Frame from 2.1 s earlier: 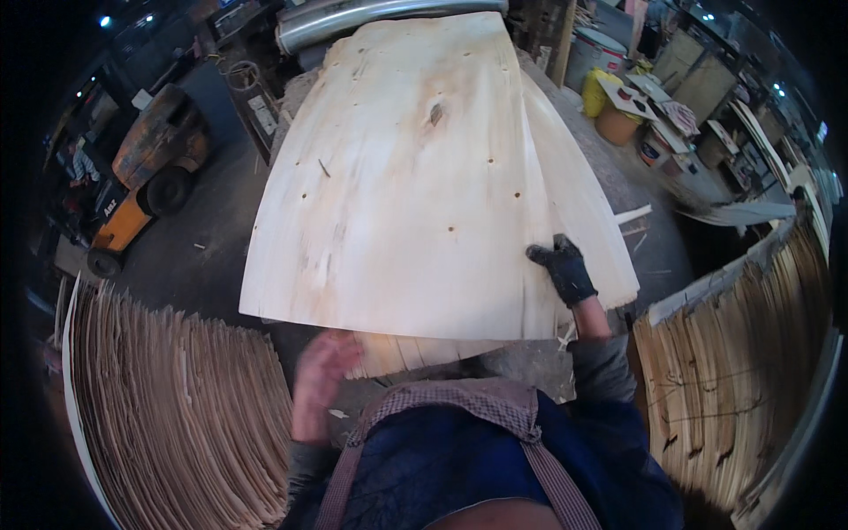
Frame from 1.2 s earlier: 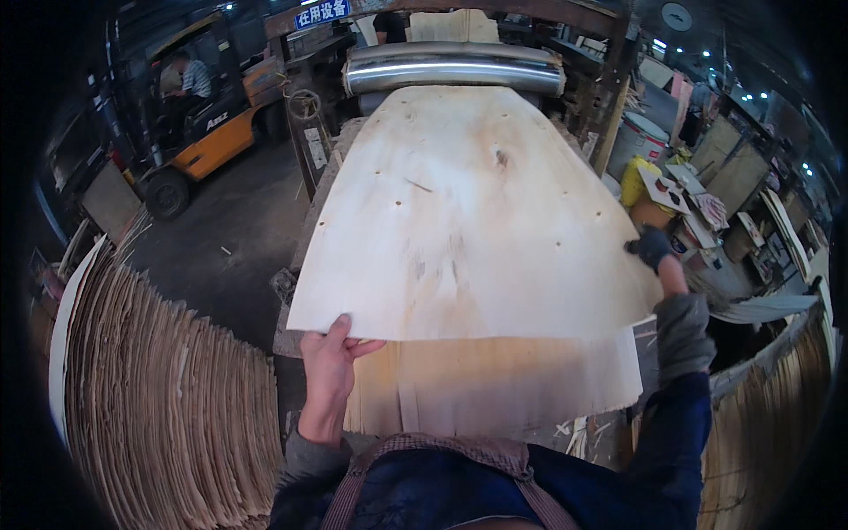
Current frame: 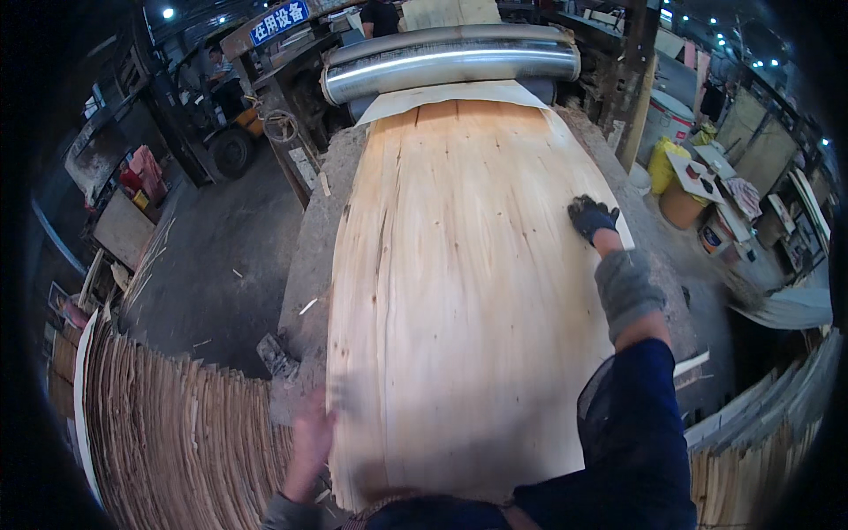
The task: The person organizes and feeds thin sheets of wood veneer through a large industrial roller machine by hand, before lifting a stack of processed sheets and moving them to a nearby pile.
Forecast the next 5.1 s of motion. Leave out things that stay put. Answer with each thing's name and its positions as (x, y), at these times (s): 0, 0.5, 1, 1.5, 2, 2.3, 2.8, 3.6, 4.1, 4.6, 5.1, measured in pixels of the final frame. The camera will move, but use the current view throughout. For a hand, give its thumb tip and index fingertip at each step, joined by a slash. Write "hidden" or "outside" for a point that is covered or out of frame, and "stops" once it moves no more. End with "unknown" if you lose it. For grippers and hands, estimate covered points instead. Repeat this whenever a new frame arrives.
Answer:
split wood veneer sheet: (470, 272) (485, 318) (464, 373) (483, 362) (438, 450) (409, 421) (307, 444) (165, 472) (284, 290) (340, 215) (487, 227)
narrow veneer strip: hidden hidden hidden hidden hidden hidden hidden (391, 314) (393, 247) (376, 234) (247, 277)
left hand: (338, 408)/(325, 385) (358, 417)/(352, 397) (350, 408)/(344, 392) (399, 414)/(382, 386) (417, 439)/(404, 395) (300, 420)/(314, 386) (339, 353)/(375, 352) (367, 336)/(372, 332) (384, 252)/(382, 249) (362, 238)/(360, 232) (224, 373)/(217, 362)
right hand: (572, 211)/(580, 200) (534, 483)/(523, 473) (561, 484)/(538, 488) (542, 488)/(525, 492) (604, 486)/(580, 476) (552, 510)/(572, 485) (602, 455)/(597, 441) (658, 429)/(665, 404) (647, 250)/(654, 232) (580, 297)/(589, 286) (659, 395)/(659, 380)

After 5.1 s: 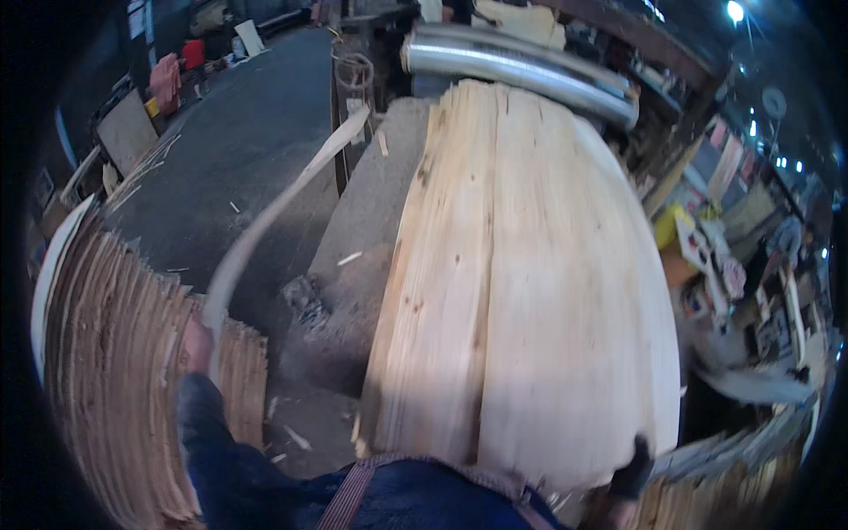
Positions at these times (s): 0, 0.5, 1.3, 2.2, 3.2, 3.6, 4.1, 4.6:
split wood veneer sheet: (576, 272) (603, 239) (588, 139) hidden hidden hidden hidden hidden
narrow veneer strip: (258, 225) (264, 291) (286, 394) stops
knotty wood veneer sheet: (437, 278) (437, 278) (545, 297) (533, 336) (572, 236) (562, 159) (562, 159) hidden
knotty wood veneer sheet: hidden hidden hidden hidden (493, 393) (531, 328) (561, 336) (567, 323)
left hand: (211, 326)/(205, 311) (278, 347)/(268, 325) (399, 360)/(398, 342) (414, 379)/(410, 355) (400, 314)/(390, 294) (416, 363)/(396, 331) (423, 344)/(417, 312) (413, 296)/(408, 264)
right hand: (640, 433)/(640, 421) (624, 324)/(624, 312) (541, 389)/(525, 374) (543, 483)/(519, 478) (588, 306)/(580, 305) (555, 225)/(539, 223) (544, 465)/(519, 463) (623, 421)/(609, 412)

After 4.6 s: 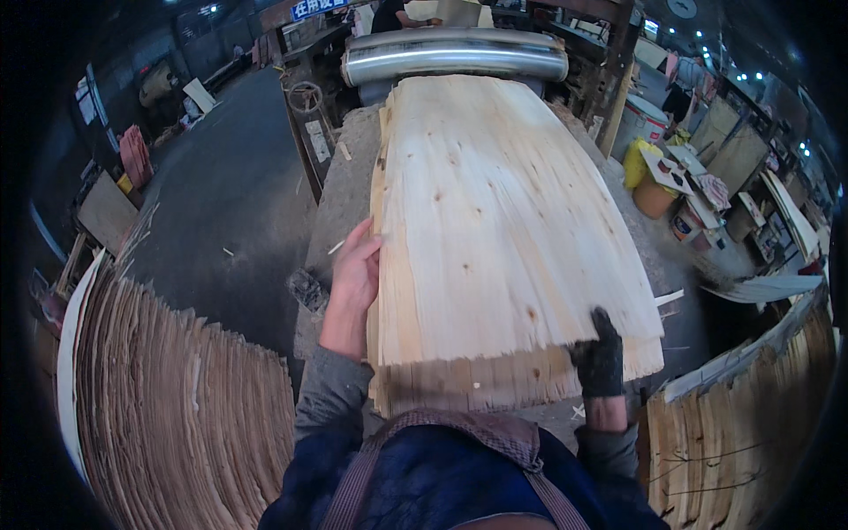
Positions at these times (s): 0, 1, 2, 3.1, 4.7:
knotty wood veneer sheet: (497, 219) (472, 91) hidden hidden hidden
knotty wood veneer sheet: (484, 382) (510, 238) (499, 171) (462, 85) hidden
knotty wood veneer sheet: hidden hidden (480, 331) (496, 249) (480, 135)
left hand: (377, 240)/(371, 222) (404, 313)/(394, 284) (358, 264)/(347, 252) (387, 316)/(383, 303) (400, 306)/(378, 287)
right hand: (600, 309)/(586, 308) (498, 289)/(480, 286) (546, 236)/(541, 232) (556, 391)/(539, 395) (505, 171)/(496, 173)

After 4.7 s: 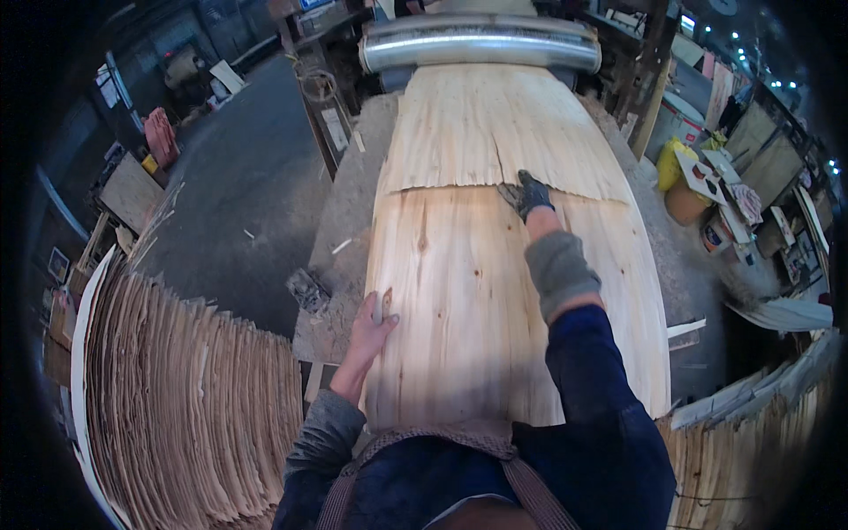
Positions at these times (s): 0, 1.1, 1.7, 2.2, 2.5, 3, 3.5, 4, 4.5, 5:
knotty wood veneer sheet: (484, 298) (395, 343) (462, 137) (377, 118) (377, 118) hidden hidden hidden hidden hidden
knotty wood veneer sheet: hidden (443, 424) (454, 301) (430, 295) (445, 278) (470, 295) (429, 329) (407, 344) (500, 178) (449, 97)
knotty wood veneer sheet: hidden hidden hidden hidden hidden hidden hidden hidden (473, 350) (499, 261)
left hand: (394, 319)/(375, 297) (354, 257)/(348, 228) (401, 329)/(373, 305) (415, 317)/(405, 289) (446, 328)/(442, 301) (397, 303)/(387, 283) (373, 284)/(373, 270) (358, 250)/(369, 246) (372, 260)/(366, 245) (384, 305)/(375, 285)
right hand: (519, 174)/(510, 175) (584, 388)/(567, 373) (527, 181)/(522, 182) (507, 289)/(495, 287) (544, 400)/(527, 398) (557, 423)/(537, 426) (549, 424)/(538, 437) (562, 420)/(531, 432) (531, 263)/(523, 264) (497, 265)/(481, 265)

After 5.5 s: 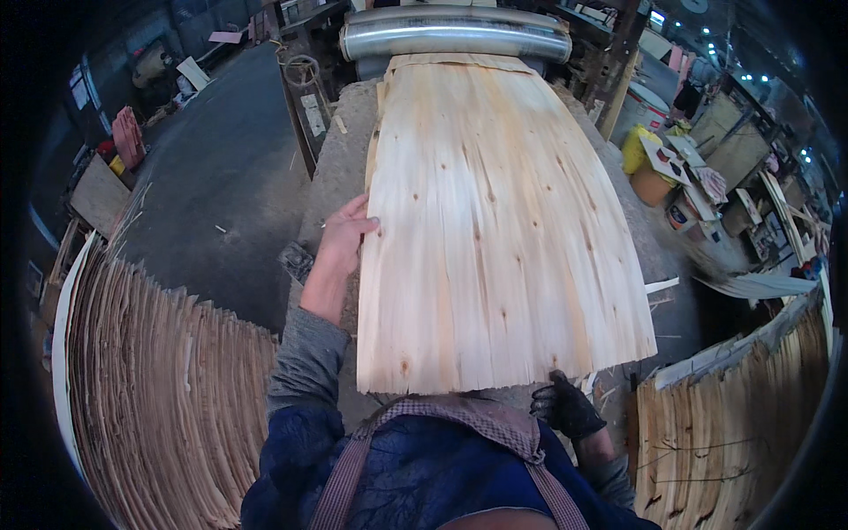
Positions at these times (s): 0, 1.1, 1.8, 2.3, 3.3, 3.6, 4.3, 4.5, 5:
knotty wood veneer sheet: (490, 225) (481, 90) (481, 90) hidden hidden hidden hidden hidden hidden
knotty wood veneer sheet: hidden (497, 219) (493, 223) (529, 142) (456, 59) (456, 59) hidden hidden hidden
knotty wood veneer sheet: hidden hidden hidden (483, 329) (495, 221) (490, 215) (492, 112) (484, 103) (468, 60)
knotty wood veneer sheet: hidden hidden hidden hidden hidden hidden (482, 270) (481, 256) (497, 226)
left hand: (375, 224)/(374, 196) (388, 271)/(379, 253) (387, 217)/(383, 185) (371, 239)/(361, 223) (384, 263)/(375, 237) (380, 225)/(372, 194) (397, 284)/(371, 261) (393, 284)/(369, 263) (385, 267)/(378, 238)
right hand: (557, 372)/(535, 389) (500, 185)/(487, 189) (582, 361)/(557, 378) (561, 245)/(548, 247) (530, 343)/(509, 348) (579, 354)/(556, 371) (527, 159)/(525, 165) (516, 158)/(511, 156) (515, 307)/(497, 303)

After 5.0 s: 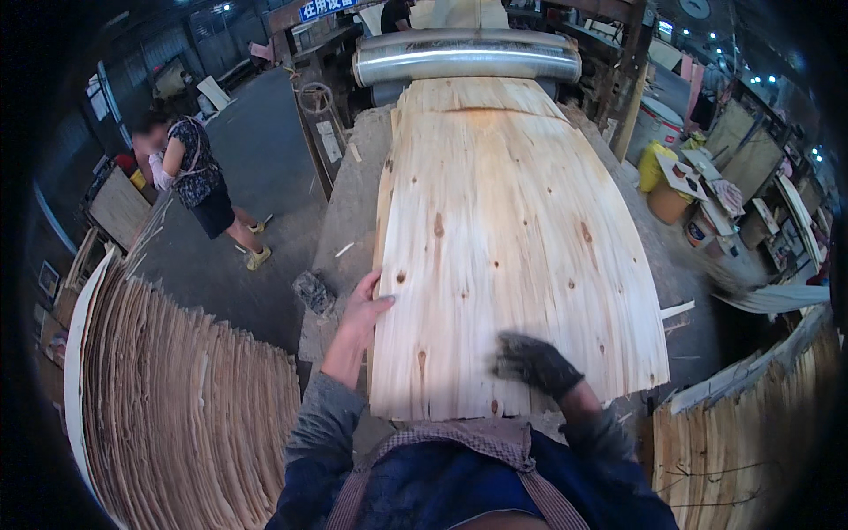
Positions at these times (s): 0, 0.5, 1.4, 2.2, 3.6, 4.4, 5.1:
knotty wood veneer sheet: (504, 258) (497, 255) (481, 117) (481, 117) hidden hidden hidden
knotty wood veneer sheet: hidden hidden (490, 271) (490, 248) (494, 213) (497, 221) (499, 226)
left hand: (392, 300)/(386, 271) (389, 260)/(382, 227) (397, 311)/(385, 293) (373, 263)/(374, 240) (409, 294)/(392, 278) (372, 292)/(371, 284) (374, 311)/(372, 306)
right hand: (520, 341)/(503, 336) (590, 379)/(571, 391) (502, 207)/(489, 204) (573, 379)/(555, 391) (556, 333)/(542, 350) (561, 329)/(551, 347) (561, 350)/(550, 358)

